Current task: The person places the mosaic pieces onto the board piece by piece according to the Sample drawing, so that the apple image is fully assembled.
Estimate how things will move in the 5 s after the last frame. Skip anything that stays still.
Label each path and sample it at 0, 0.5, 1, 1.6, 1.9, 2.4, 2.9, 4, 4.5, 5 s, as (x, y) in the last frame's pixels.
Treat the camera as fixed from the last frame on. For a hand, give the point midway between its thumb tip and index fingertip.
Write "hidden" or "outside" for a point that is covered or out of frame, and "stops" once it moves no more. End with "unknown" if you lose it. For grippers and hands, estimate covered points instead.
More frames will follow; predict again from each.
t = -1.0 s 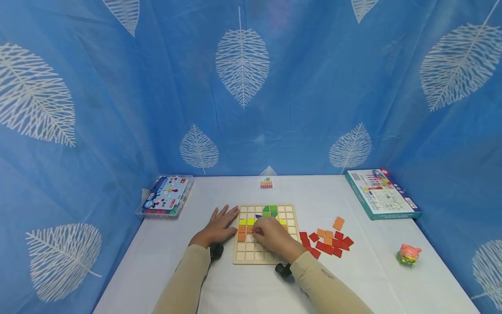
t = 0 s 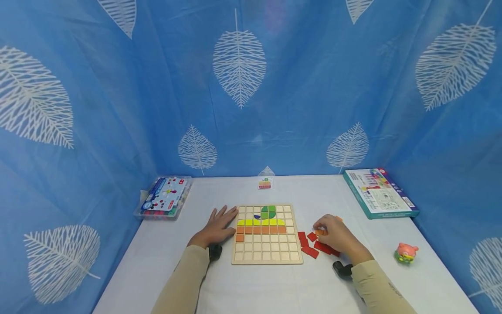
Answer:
orange square tile: (319, 232) (318, 231) (316, 229) (300, 226) (278, 227) (248, 234) stops
right hand: (318, 235) (318, 235) (316, 233) (301, 227) (279, 227) (249, 240) (249, 242) (324, 235) stops

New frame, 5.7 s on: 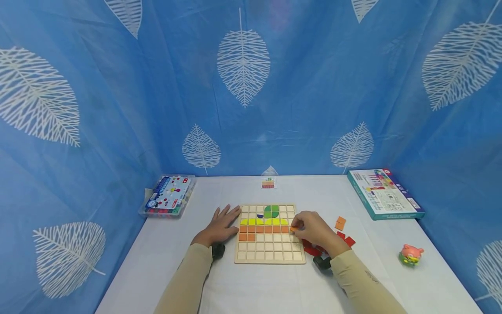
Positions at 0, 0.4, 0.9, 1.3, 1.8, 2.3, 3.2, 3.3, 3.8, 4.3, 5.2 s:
orange square tile: (294, 229) (270, 235) (260, 236) stops
orange square tile: (330, 242) (330, 242) (330, 242) (330, 242) (329, 242) (329, 242) (325, 239) (324, 237) (305, 232) (282, 236) (268, 236)
right hand: (296, 232) (272, 239) (260, 242) (264, 240) (312, 236) (329, 244) (326, 242) (324, 241) (306, 235) (283, 237) (270, 241)

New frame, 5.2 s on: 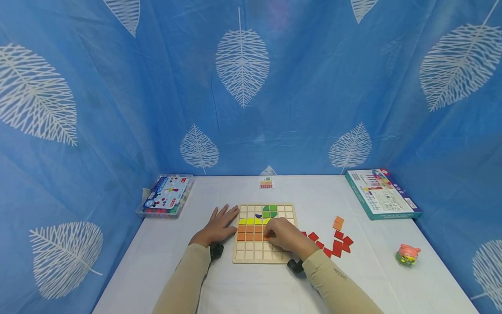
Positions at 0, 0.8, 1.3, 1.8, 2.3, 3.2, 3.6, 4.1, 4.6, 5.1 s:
orange square tile: (337, 226) (337, 226) (337, 226) (336, 226) (333, 226) (298, 227) (278, 236) stops
right hand: (268, 241) (280, 236) (319, 227) (336, 230) (333, 229) (298, 230) (279, 238) (276, 241) (292, 229) (329, 221)

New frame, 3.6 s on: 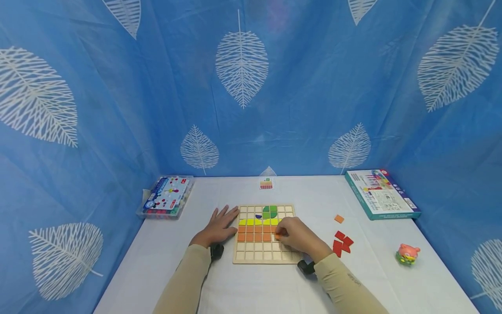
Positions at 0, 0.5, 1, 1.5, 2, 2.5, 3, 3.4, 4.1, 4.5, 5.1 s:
orange square tile: (339, 219) (339, 219) (339, 219) (338, 219) (337, 219) (331, 220) (296, 231) (284, 238) stops
right hand: (279, 238) (276, 241) (292, 229) (329, 221) (335, 224) (331, 223) (296, 234) (285, 242) (285, 240) (304, 229) (308, 237)

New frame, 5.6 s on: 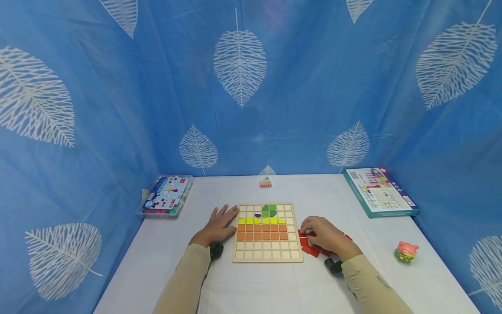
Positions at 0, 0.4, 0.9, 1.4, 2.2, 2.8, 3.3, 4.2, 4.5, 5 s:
red square tile: (302, 233) (302, 231) (284, 234) (243, 245) stops
red square tile: (313, 235) (313, 235) (313, 235) (313, 235) (313, 235) (313, 235) (312, 235) (305, 234) (284, 236) (252, 244)
right hand: (305, 238) (306, 235) (286, 236) (246, 247) (251, 247) (310, 234) (315, 240) (307, 239) (287, 241) (256, 247)

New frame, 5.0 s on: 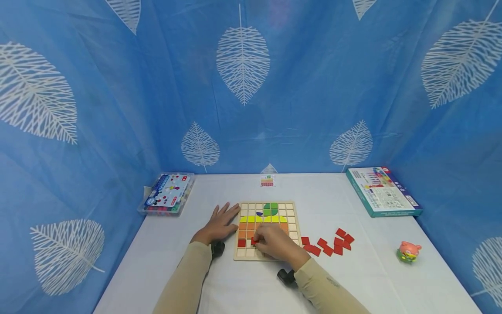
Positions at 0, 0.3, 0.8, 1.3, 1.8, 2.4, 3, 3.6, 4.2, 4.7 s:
red square tile: (305, 241) (305, 241) (305, 241) (305, 241) (305, 241) (307, 237) (307, 234) (285, 235) (261, 243) (258, 243)
right hand: (257, 245) (252, 246) (252, 247) (270, 238) (304, 236) (307, 240) (307, 237) (285, 238) (261, 246) (259, 248)

